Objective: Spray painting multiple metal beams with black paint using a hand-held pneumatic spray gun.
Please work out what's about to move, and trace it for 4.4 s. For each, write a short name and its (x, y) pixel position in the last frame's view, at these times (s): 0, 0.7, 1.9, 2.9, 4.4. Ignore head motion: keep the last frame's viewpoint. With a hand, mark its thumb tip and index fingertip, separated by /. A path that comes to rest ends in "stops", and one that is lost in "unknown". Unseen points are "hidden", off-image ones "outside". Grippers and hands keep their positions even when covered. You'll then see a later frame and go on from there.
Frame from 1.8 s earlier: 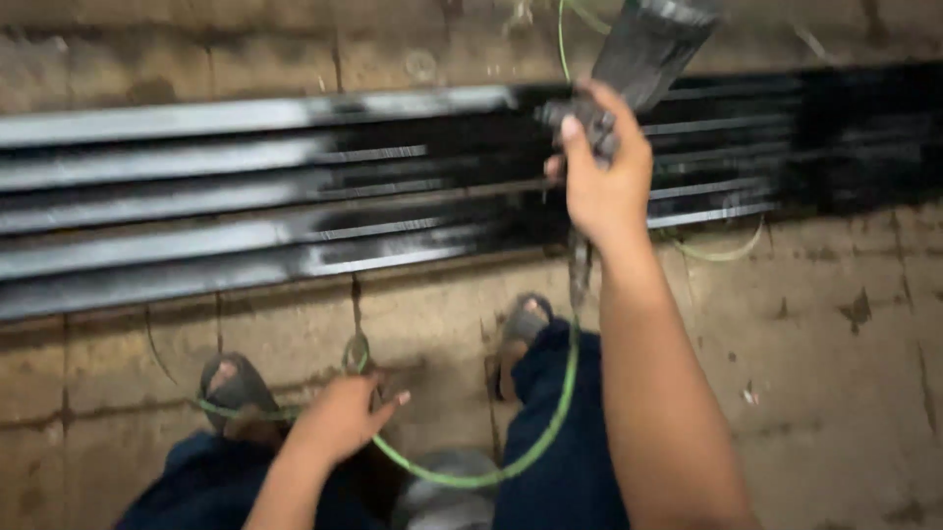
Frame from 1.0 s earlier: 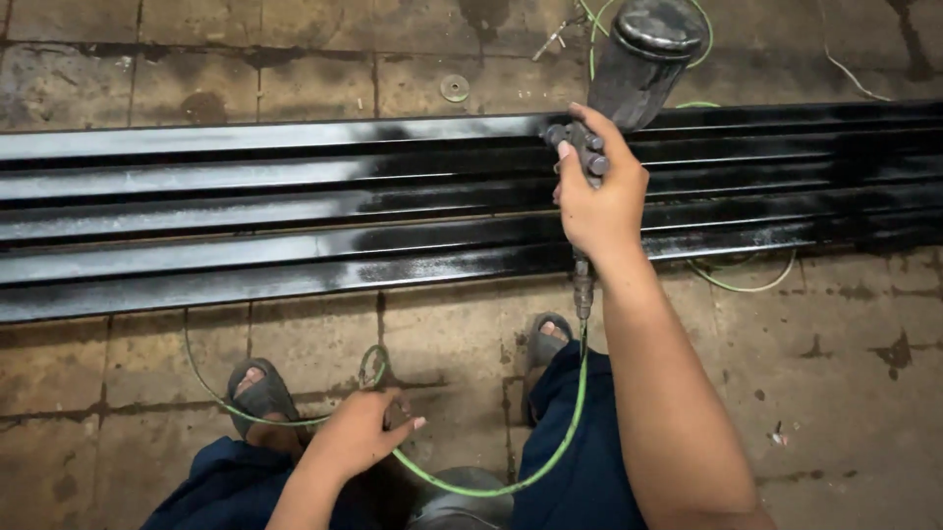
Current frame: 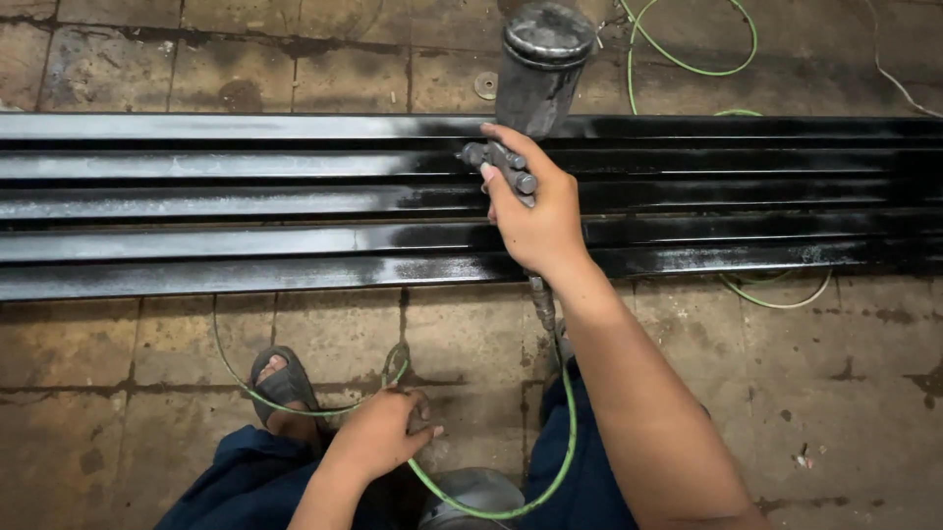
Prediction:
pneumatic spray gun with paint cup: (516, 150) (560, 148) (711, 140) (601, 123) (536, 111)
green air hose: (483, 514) (484, 511) (516, 488) (494, 507) (483, 509)
left hand: (438, 432)/(424, 424) (441, 430)/(425, 425) (475, 417)/(455, 421) (455, 434)/(438, 429) (449, 442)/(432, 432)
right hand: (489, 170)/(482, 132) (529, 168)/(528, 129) (683, 142)/(693, 111) (573, 134)/(575, 98) (510, 116)/(508, 82)

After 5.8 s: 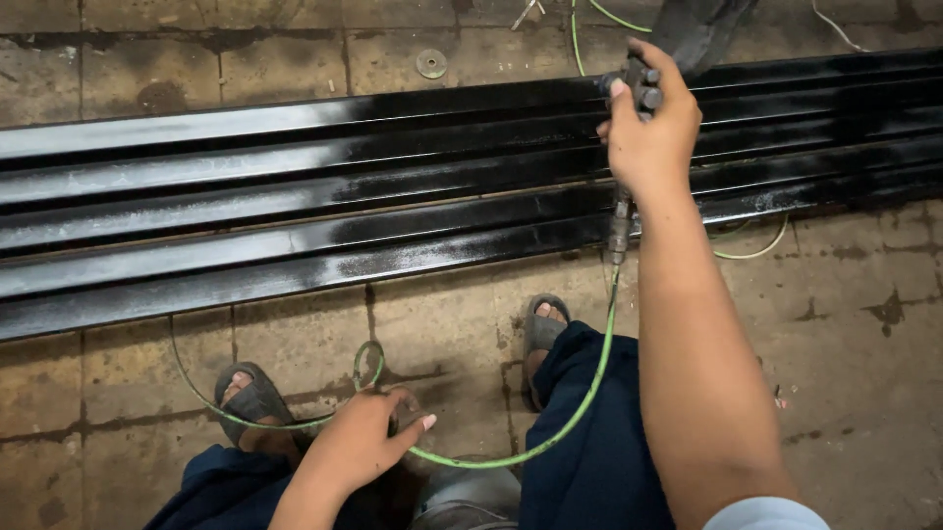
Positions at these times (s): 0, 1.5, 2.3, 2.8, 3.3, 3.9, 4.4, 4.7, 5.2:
pneumatic spray gun with paint cup: (645, 79) (426, 97) (448, 72) (453, 65) (367, 85) (350, 259) (371, 304) (375, 185) (398, 101)
green air hose: (486, 464) (471, 510) (459, 502) (458, 503) (412, 489) outside outside (437, 501) (388, 445)
left hand: (434, 420)/(417, 417) (413, 460)/(399, 443) (402, 456)/(392, 430) (388, 457)/(375, 456) (361, 454)/(346, 448) (445, 387)/(411, 348) (447, 430)/(393, 369) outside/(411, 514) (317, 497)/(310, 479)
right hand: (624, 83)/(626, 46) (398, 115)/(386, 72) (429, 86)/(416, 43) (426, 74)/(420, 36) (334, 112)/(324, 53) (307, 319)/(291, 254) (332, 376)/(350, 313) (352, 238)/(353, 259) (367, 143)/(373, 140)

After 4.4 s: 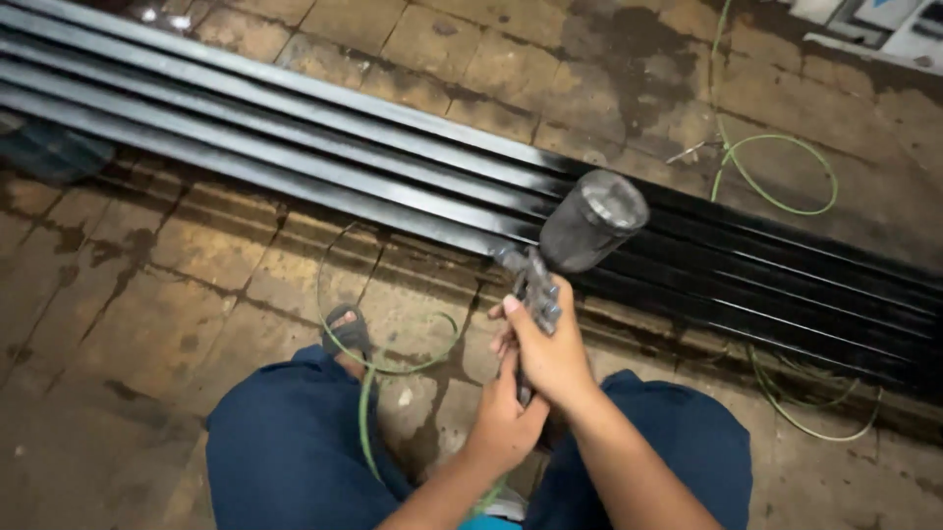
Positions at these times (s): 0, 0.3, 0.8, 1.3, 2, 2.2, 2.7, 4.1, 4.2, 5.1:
pneumatic spray gun with paint cup: (542, 274) (587, 202) (608, 166) (612, 157) (643, 153) (631, 157) (556, 134) (450, 96) (457, 99) (570, 149)
green air hose: (367, 434) (502, 448) (468, 400) (475, 399) (486, 386) (490, 395) (481, 386) (451, 356) (453, 360) (477, 380)
left hand: (547, 386)/(519, 332) (496, 482)/(472, 454) (405, 408)/(403, 396) (423, 398)/(399, 393) (436, 378)/(430, 373) (440, 387)/(433, 374) (423, 394)/(397, 389) (416, 387)/(389, 382) (417, 387)/(390, 387) (429, 389)/(403, 380)
right hand: (513, 298)/(529, 272) (554, 228)/(547, 240) (574, 182)/(577, 182) (581, 159)/(590, 166) (618, 161)/(615, 180) (597, 164)/(605, 176) (535, 140)/(554, 145) (425, 99)/(444, 95) (437, 102)/(449, 106) (550, 159)/(552, 169)

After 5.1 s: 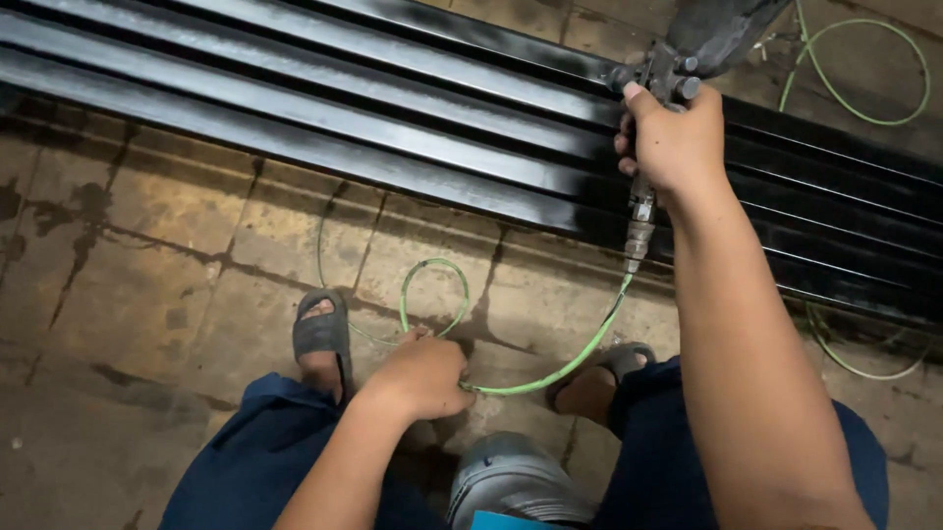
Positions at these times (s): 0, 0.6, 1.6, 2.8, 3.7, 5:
pneumatic spray gun with paint cup: (666, 71) (747, 107) (558, 31) (506, 75) (616, 56) (708, 58)
green air hose: (530, 386) (552, 397) (528, 384) (506, 359) (537, 377) (561, 383)
left hand: (470, 395)/(440, 393) (495, 409)/(462, 415) (480, 422)/(445, 418) (498, 387)/(455, 416) (511, 403)/(454, 432) (501, 403)/(468, 417)
right hand: (631, 87)/(635, 103) (706, 116)/(702, 126) (519, 37)/(531, 68) (465, 23)/(475, 30) (582, 74)/(603, 80) (667, 67)/(668, 90)

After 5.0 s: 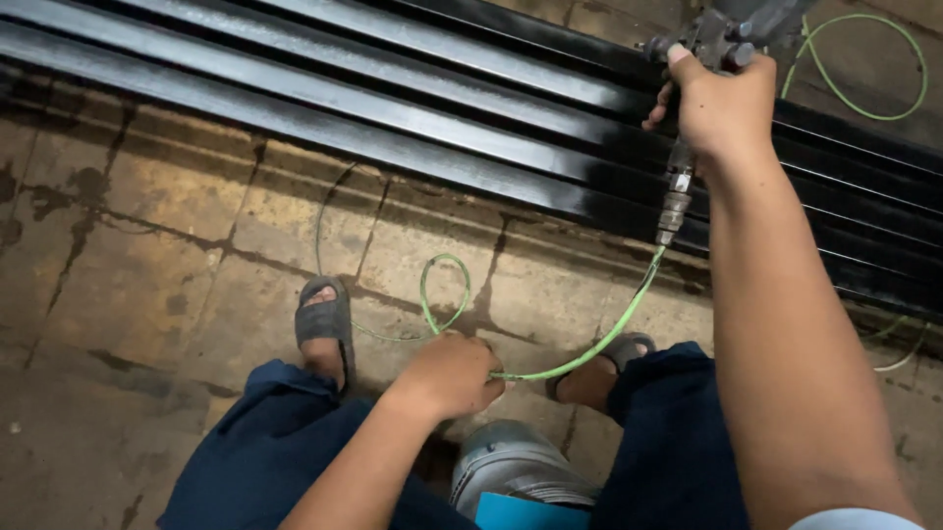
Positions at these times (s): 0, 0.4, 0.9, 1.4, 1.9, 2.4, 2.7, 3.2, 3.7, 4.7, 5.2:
pneumatic spray gun with paint cup: (719, 41) (649, 11) (573, 64) (529, 76) (537, 86) (594, 17) (635, 32) (710, 76) (818, 86) (730, 33) outside
green air hose: (566, 367) (555, 361) (540, 347) (528, 340) (532, 344) (543, 365) (551, 370) (558, 383) (580, 370) (576, 385) (559, 370)
left hand: (506, 387)/(473, 400) (493, 388)/(469, 400) (491, 378)/(472, 390) (480, 375)/(467, 388) (481, 380)/(465, 380) (479, 393)/(455, 407) (480, 396)/(455, 405) (490, 400)/(458, 407) (515, 411)/(521, 365) (513, 412)/(505, 386) (514, 403)/(492, 391)
right hand: (678, 50)/(678, 73) (611, 19)/(619, 43) (544, 0)/outside outside outside (556, 21)/(584, 34) (598, 42)/(602, 67) (679, 83)/(673, 107) (777, 84)/(795, 98) (685, 38)/(702, 58) outside/(594, 29)

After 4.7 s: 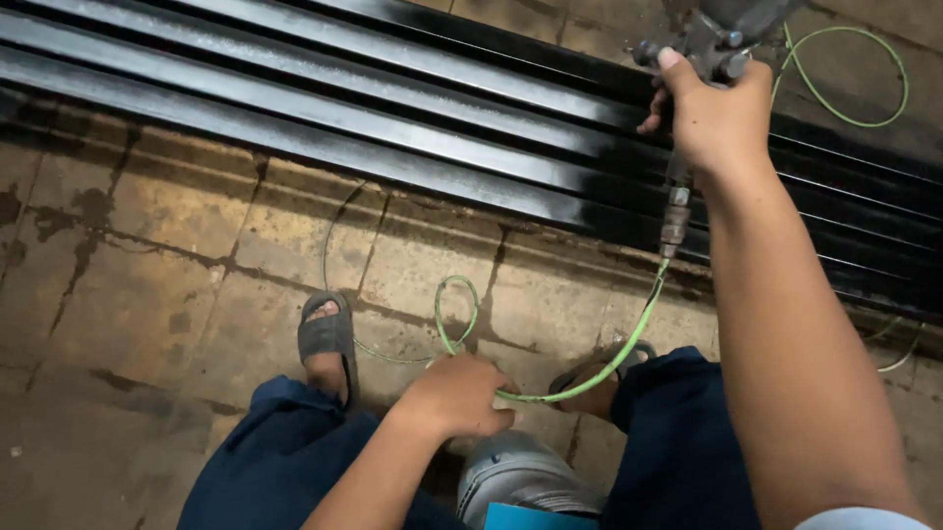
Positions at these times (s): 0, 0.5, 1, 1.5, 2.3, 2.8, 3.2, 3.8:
pneumatic spray gun with paint cup: (713, 47) (612, 18) (534, 89) (525, 99) (580, 25) (645, 35) (692, 52) (786, 91)
green air hose: (578, 390) (561, 376) (540, 359) (535, 350) (550, 358) (559, 366) (568, 371) (610, 400)
left hand: (516, 418)/(508, 393) (517, 410)/(495, 399) (511, 395)/(468, 418) (508, 390)/(466, 410) (510, 393)/(473, 412) (513, 393)/(496, 391) (518, 392)/(503, 383) (544, 430)/(547, 395)
right hand: (671, 53)/(687, 71) (574, 19)/(585, 47) outside (500, 11)/(488, 22) (557, 12)/(575, 4) (620, 36)/(650, 42) (666, 57)/(675, 68) (756, 92)/(781, 104)

